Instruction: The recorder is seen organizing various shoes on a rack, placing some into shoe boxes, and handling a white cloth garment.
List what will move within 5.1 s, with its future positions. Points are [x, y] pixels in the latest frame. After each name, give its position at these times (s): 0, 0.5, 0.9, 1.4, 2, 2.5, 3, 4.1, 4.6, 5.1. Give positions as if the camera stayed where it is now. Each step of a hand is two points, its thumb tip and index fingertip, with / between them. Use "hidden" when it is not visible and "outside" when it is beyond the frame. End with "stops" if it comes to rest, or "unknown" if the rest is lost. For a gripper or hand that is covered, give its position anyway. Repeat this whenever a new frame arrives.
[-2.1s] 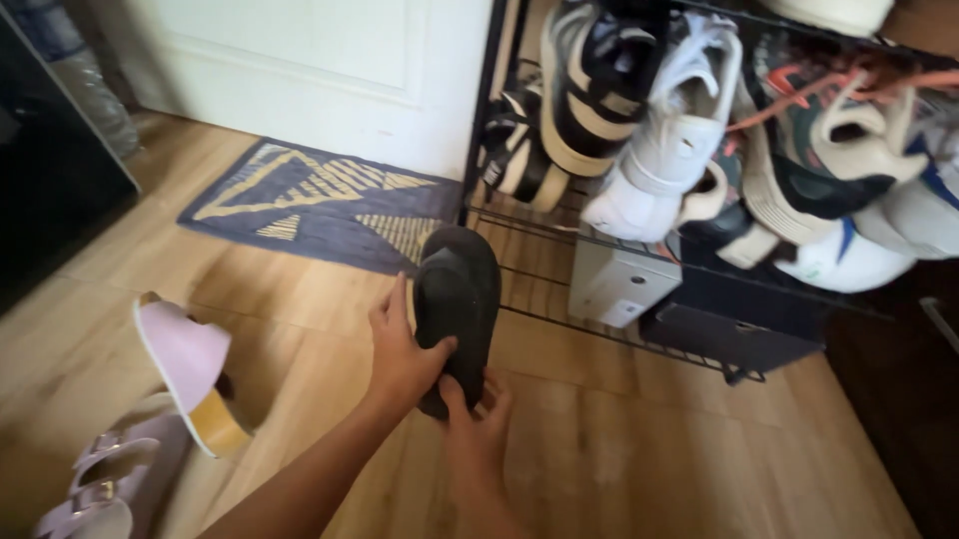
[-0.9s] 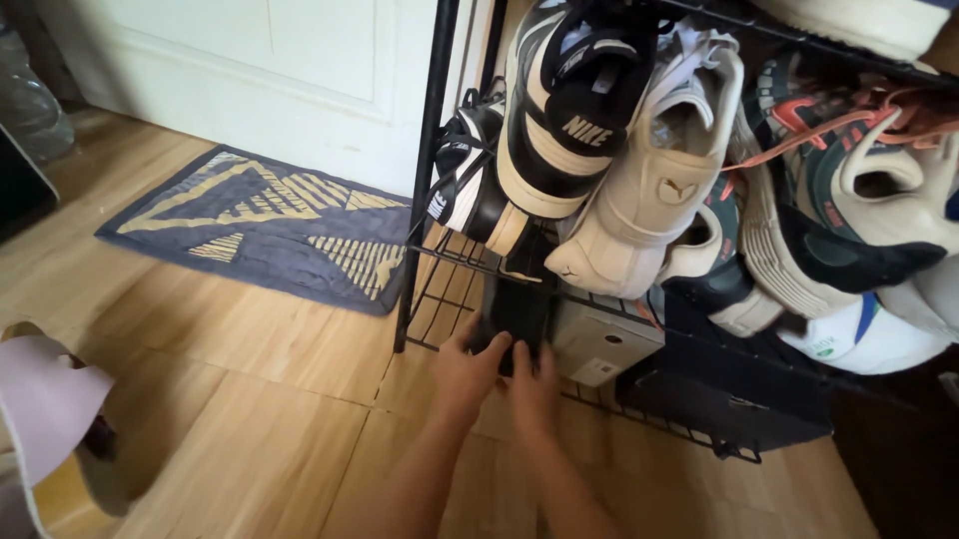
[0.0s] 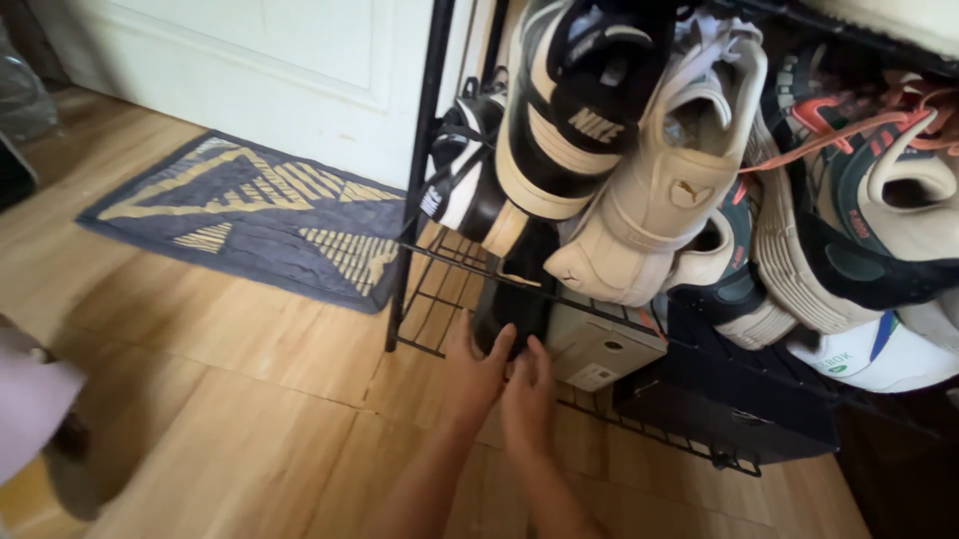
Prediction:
black ridged flip-flop: hidden hidden hidden outside outside outside outside [256, 397] [418, 442] [433, 348]
left hand: [511, 330]/[465, 311] [450, 285]/[418, 272] [208, 207]/[190, 218] outside outside outside outside [297, 381]/[209, 292] [409, 462]/[380, 402] [436, 396]/[389, 354]
right hand: [525, 354]/[525, 339] [491, 319]/[504, 307] [308, 247]/[339, 240] outside outside outside outside [247, 447]/[315, 391] [418, 470]/[430, 437] [447, 369]/[454, 340]

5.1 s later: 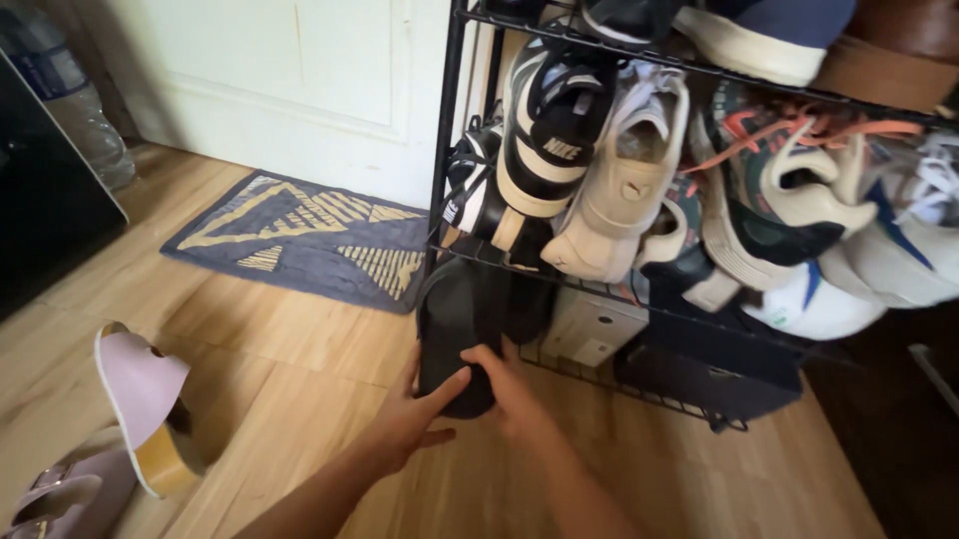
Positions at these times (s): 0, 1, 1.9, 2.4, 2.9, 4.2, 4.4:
black flip-flop: [529, 304] [521, 296] [525, 280] [538, 281] stops
black ridged flip-flop: [458, 332] [470, 296] [466, 288] [463, 275] [489, 268] stops
pink platform sandal: [147, 407] [147, 407] [147, 407] [147, 407] [147, 407] [192, 379] [193, 381]
left hand: [464, 372]/[420, 345] [466, 328]/[435, 299] [460, 301]/[440, 284] [463, 298]/[424, 282] [414, 275]/[364, 263] [237, 398]/[169, 380] [251, 404]/[169, 381]
right hand: [470, 352]/[475, 330] [504, 327]/[500, 286] [516, 315]/[506, 283] [482, 314]/[486, 284] [430, 286]/[447, 269] [207, 456]/[221, 410] [212, 464]/[219, 438]

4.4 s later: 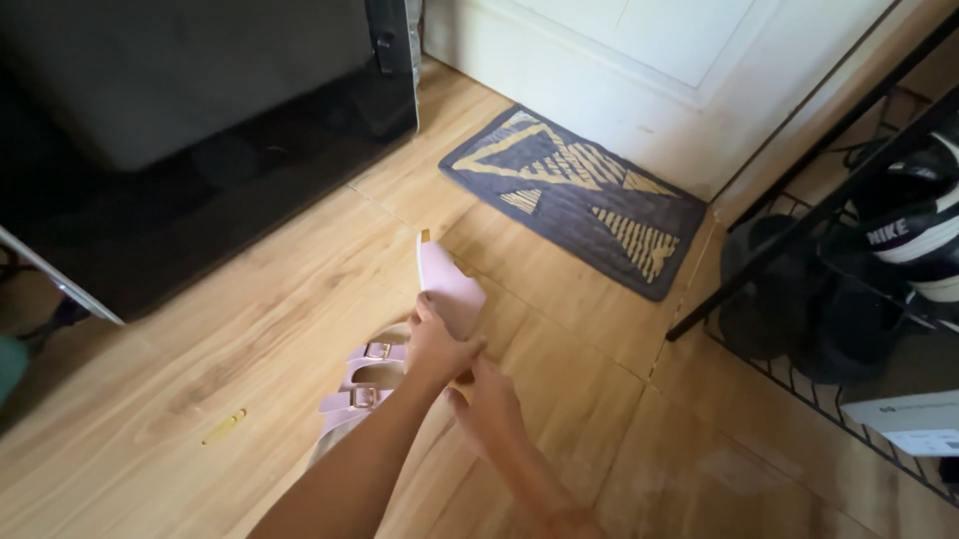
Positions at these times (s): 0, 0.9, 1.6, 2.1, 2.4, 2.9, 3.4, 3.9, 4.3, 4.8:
pink platform sandal: [448, 304] [544, 276] [786, 365] [843, 345] [825, 327] [828, 317] [828, 313] [813, 318] stops
left hand: [484, 343]/[416, 293] [543, 288]/[503, 230] [799, 388]/[772, 324] [852, 359]/[841, 319] [833, 340]/[808, 309] [829, 328]/[824, 297] [832, 340]/[810, 303] [843, 279]/[774, 265] [685, 170]/[620, 177] [372, 252]/[337, 246]
right hand: [450, 390]/[458, 367] [581, 346]/[619, 297] [811, 437]/[783, 420] [849, 400]/[825, 381] [824, 357]/[816, 346] [849, 332]/[840, 318] [847, 334]/[827, 335] [852, 292]/[817, 286] [720, 215]/[717, 217] [426, 271]/[461, 252]

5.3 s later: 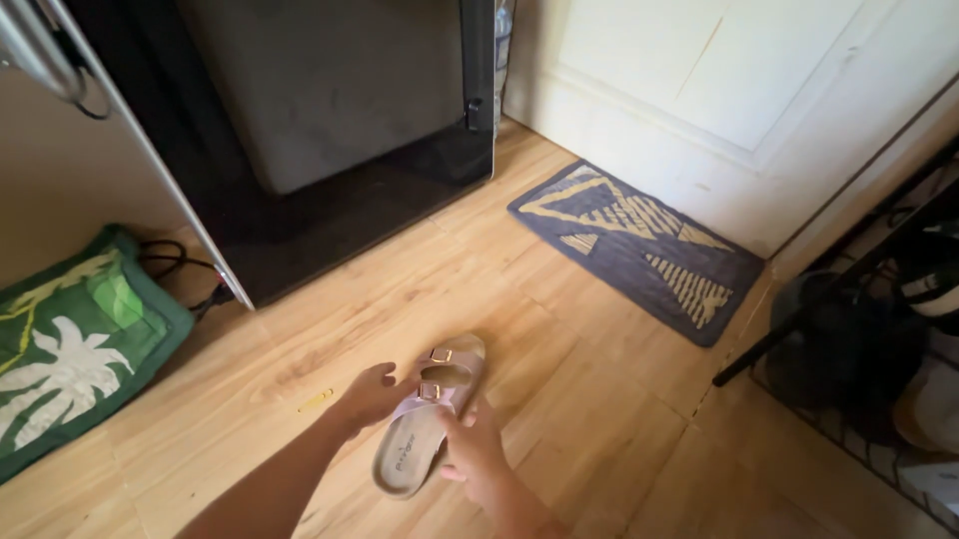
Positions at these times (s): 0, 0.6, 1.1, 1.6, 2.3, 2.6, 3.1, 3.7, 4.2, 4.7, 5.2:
pink two-buckle sandal: [430, 412] [478, 389] [671, 374] [874, 391] [875, 327] [870, 319] [927, 330] outside outside hidden hidden
left hand: [417, 380]/[389, 365] [468, 397]/[458, 359] [667, 384]/[650, 336] [855, 397]/[836, 348] [802, 323]/[820, 299] [799, 309]/[785, 300] [829, 324]/[809, 287] outside/[904, 292] outside unknown
right hand: [441, 409]/[466, 396] [476, 423]/[500, 395] [681, 427]/[711, 386] [878, 441]/[880, 405] [865, 342]/[868, 322] [846, 336]/[846, 313] [881, 336]/[894, 313] outside/[943, 337] outside unknown

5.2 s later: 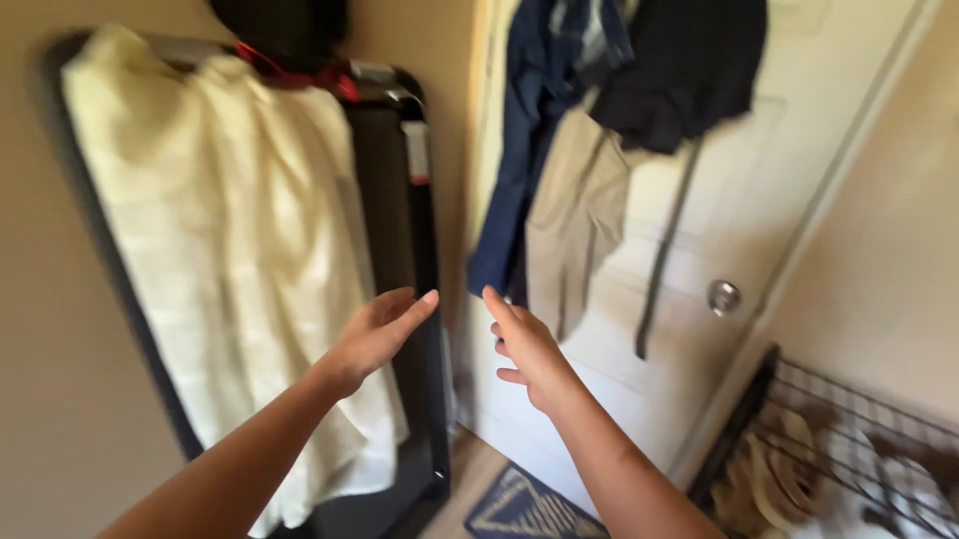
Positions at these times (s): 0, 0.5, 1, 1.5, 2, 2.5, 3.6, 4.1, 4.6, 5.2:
cream-white cloth: [247, 284] [247, 284] [247, 284] [225, 214] [263, 215] [287, 206] [472, 298] [524, 360] [654, 406] [873, 509]
left hand: [431, 297]/[405, 294] [259, 170]/[229, 174] [169, 110]/[96, 97] [149, 112]/[9, 88] [225, 142]/[224, 125] [228, 134]/[208, 78] [406, 164]/[396, 174] [573, 197]/[564, 201] [735, 260]/[718, 259] [902, 284]/[872, 297]
right hand: [489, 293]/[498, 308] [318, 159]/[337, 170] [211, 104]/[249, 103] [172, 131]/[194, 113] [186, 92]/[210, 99] [283, 85]/[269, 79] [526, 187]/[510, 180] [567, 266]/[585, 240] [707, 337]/[733, 319] outside

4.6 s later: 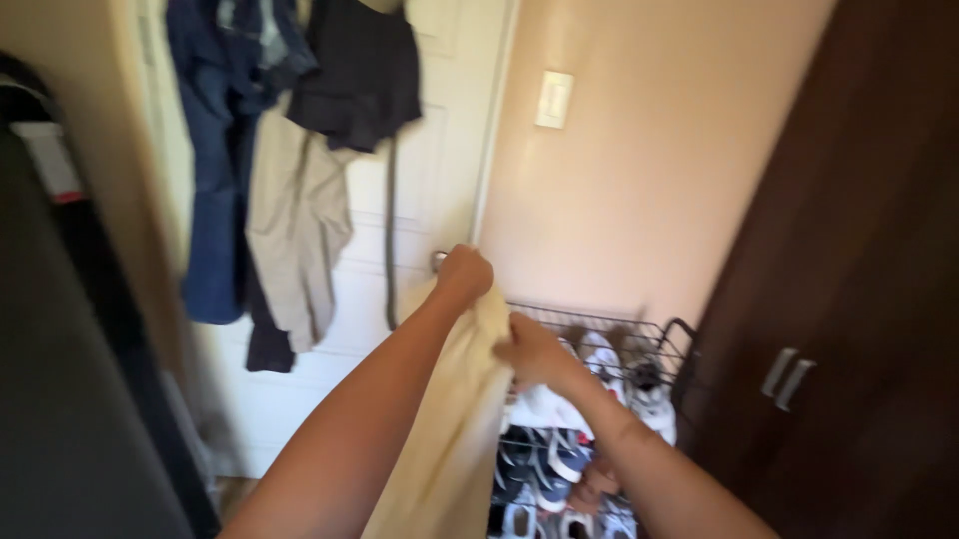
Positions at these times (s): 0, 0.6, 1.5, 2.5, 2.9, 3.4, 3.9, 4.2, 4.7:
cream-white cloth: [450, 419] [607, 434] [703, 464] [736, 464] [753, 478] [707, 475] [724, 503] [738, 510] [704, 498]
left hand: [486, 271]/[471, 271] [593, 274]/[578, 284] [714, 318]/[699, 305] [859, 439]/[819, 327] [761, 373]/[749, 354] [745, 321]/[755, 291] [783, 465]/[787, 361] [753, 421]/[748, 412] [778, 348]/[765, 338]
right hand: [486, 357]/[499, 331] [682, 302]/[672, 291] [726, 364]/[760, 314] [905, 338]/[882, 321] [893, 351]/[880, 320] [774, 421]/[772, 434] [837, 351]/[812, 363] [876, 377]/[876, 390] [754, 440]/[811, 399]

